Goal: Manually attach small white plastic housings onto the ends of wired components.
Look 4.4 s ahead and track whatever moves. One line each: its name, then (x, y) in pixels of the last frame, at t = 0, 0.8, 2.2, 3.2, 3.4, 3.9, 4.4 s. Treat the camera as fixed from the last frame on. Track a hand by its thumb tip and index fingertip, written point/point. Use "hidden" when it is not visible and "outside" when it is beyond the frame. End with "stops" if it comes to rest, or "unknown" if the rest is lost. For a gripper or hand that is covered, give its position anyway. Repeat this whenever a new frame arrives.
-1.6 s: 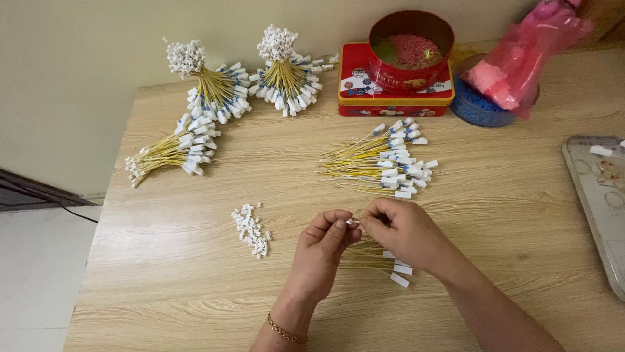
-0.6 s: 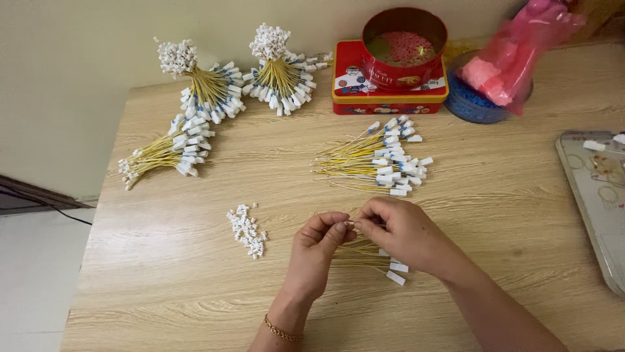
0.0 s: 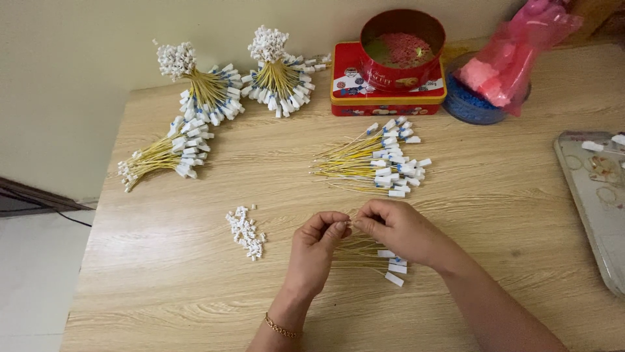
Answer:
yellow wire with white connector: hidden (361, 186) (361, 222) stops
left hand: (342, 224)/(347, 220) (329, 236)/(332, 229) (342, 225)/(342, 220) (330, 220)/(338, 211) (333, 221)/(340, 215) (334, 223)/(339, 221) (255, 212)/(250, 211)
right hand: (358, 223)/(358, 225) (394, 181)/(396, 173) (352, 220)/(351, 214) (350, 215)/(351, 216) (350, 216)/(350, 217) (346, 223)/(348, 221) (349, 224)/(353, 225)

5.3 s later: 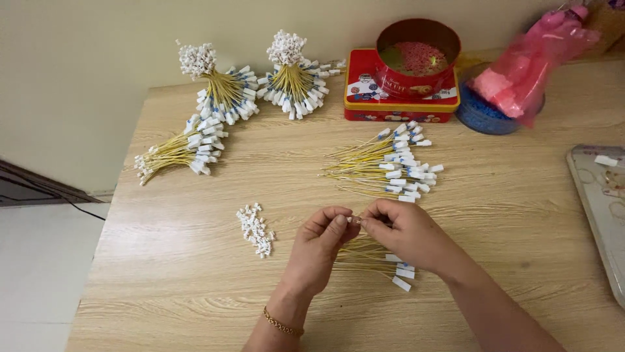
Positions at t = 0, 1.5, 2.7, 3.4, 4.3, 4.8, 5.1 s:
yellow wire with white connector: hidden (378, 191) (382, 218) (362, 222) (373, 223) (377, 220) (377, 219)
left hand: (341, 218)/(350, 214) (343, 230)/(340, 223) (342, 229)/(340, 226) (349, 226)/(351, 226) (338, 222)/(334, 215) (259, 205)/(256, 210) (293, 208)/(293, 206)
right hand: (365, 224)/(364, 226) (401, 205)/(405, 195) (426, 201)/(419, 202) (357, 223)/(358, 223) (360, 224)/(359, 225) stops

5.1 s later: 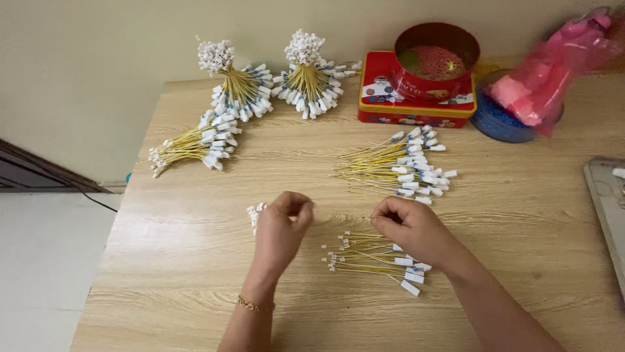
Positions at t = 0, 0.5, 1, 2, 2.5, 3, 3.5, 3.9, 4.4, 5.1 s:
yellow wire with white connector: (389, 219) (392, 227) (390, 227) (392, 232) (393, 232) (389, 231) hidden hidden hidden hidden
yellow wire with white connector: hidden hidden hidden hidden hidden (394, 192) (381, 200) (369, 222) (372, 216) (380, 225)
left hand: (305, 205)/(304, 203) (359, 225)/(364, 224) (357, 224)/(363, 223) (356, 228)/(362, 222) (364, 230)/(370, 225) (350, 232)/(348, 227) (375, 224)/(372, 203) (383, 225)/(385, 221) (347, 221)/(351, 222) (359, 228)/(360, 223)
right hand: (373, 221)/(374, 225) (374, 226)/(374, 228) (375, 221)/(374, 224) (378, 229)/(379, 229) (374, 230)/(376, 228) (418, 204)/(421, 195) (406, 211)/(407, 195) (400, 228)/(398, 209) (402, 221)/(401, 200) (373, 223)/(372, 225)

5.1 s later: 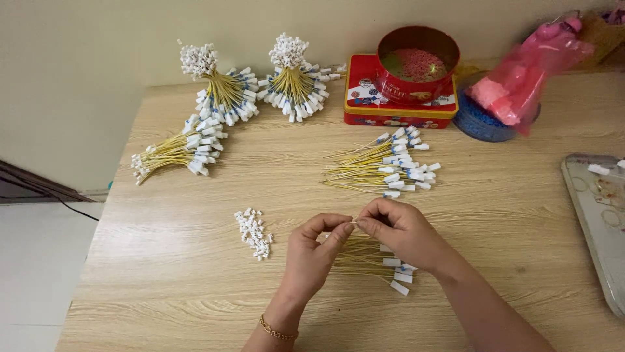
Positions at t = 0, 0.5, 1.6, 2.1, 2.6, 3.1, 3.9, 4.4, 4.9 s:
yellow wire with white connector: hidden hidden hidden hidden hidden hidden (361, 185) (358, 193) (379, 216)
left hand: (348, 228)/(350, 223) (347, 227)/(351, 224) (324, 219)/(327, 212) (345, 231)/(349, 221) (344, 230)/(348, 221) (348, 231)/(351, 224) (342, 235)/(347, 225) (351, 229)/(352, 216) (344, 224)/(343, 222)
right hand: (362, 223)/(361, 225) (359, 222)/(357, 226) (361, 223)/(362, 228) (363, 227)/(362, 229) (363, 229)/(363, 231) (360, 231)/(362, 230) (396, 188)/(396, 181) (383, 205)/(390, 201) (423, 218)/(419, 209)

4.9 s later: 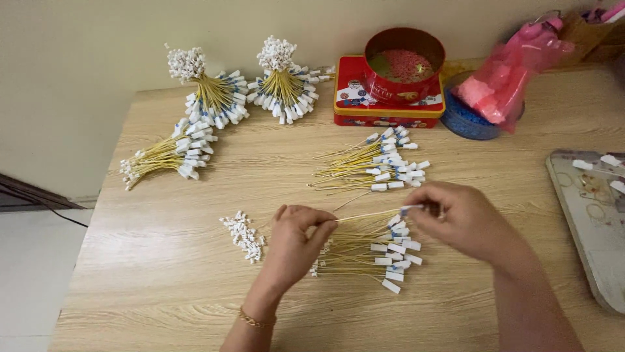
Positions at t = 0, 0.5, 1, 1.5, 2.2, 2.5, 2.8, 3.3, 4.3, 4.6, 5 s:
yellow wire with white connector: (369, 215) (354, 222) (360, 220) (363, 221) (361, 223) (368, 218) (365, 219) (367, 221) (365, 231) stops
left hand: (334, 224)/(334, 222) (337, 226)/(341, 226) (337, 224)/(340, 221) (334, 226)/(339, 217) (333, 225)/(336, 227) (257, 218)/(247, 208) (251, 207)/(260, 207) (302, 218)/(299, 209) (334, 232)/(334, 226) stops
right hand: (413, 217)/(408, 207) (347, 224)/(343, 218) (351, 221)/(348, 223) (352, 222)/(351, 223) (350, 225)/(350, 226) (355, 221)/(356, 223) (352, 222)/(354, 226) (353, 223)/(352, 226) (351, 230)/(352, 233) stops

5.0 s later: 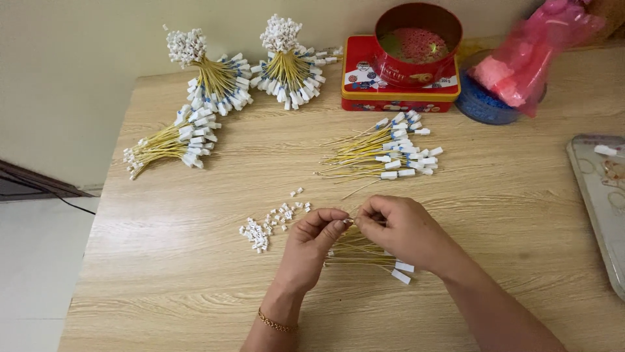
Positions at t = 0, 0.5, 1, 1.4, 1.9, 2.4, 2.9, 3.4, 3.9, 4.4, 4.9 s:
yellow wire with white connector: hidden hidden hidden hidden hidden (356, 188) (356, 197) (379, 210) (362, 218) stops
left hand: (341, 224)/(345, 218) (343, 224)/(348, 218) (341, 221)/(345, 217) (340, 223)/(344, 218) (339, 232)/(343, 228) (356, 206)/(349, 182) (357, 201)/(353, 177) (344, 228)/(343, 223) (347, 223)/(346, 220) (342, 222)/(346, 218) (341, 220)/(347, 219)
right hand: (358, 223)/(361, 224) (359, 222)/(361, 224) (354, 221)/(355, 221) (354, 221)/(355, 224) (375, 188)/(380, 188) (382, 190)/(384, 179) (373, 195)/(378, 181) (424, 195)/(418, 193) (360, 220)/(357, 212) (356, 219)/(357, 216) (355, 219)/(354, 217)

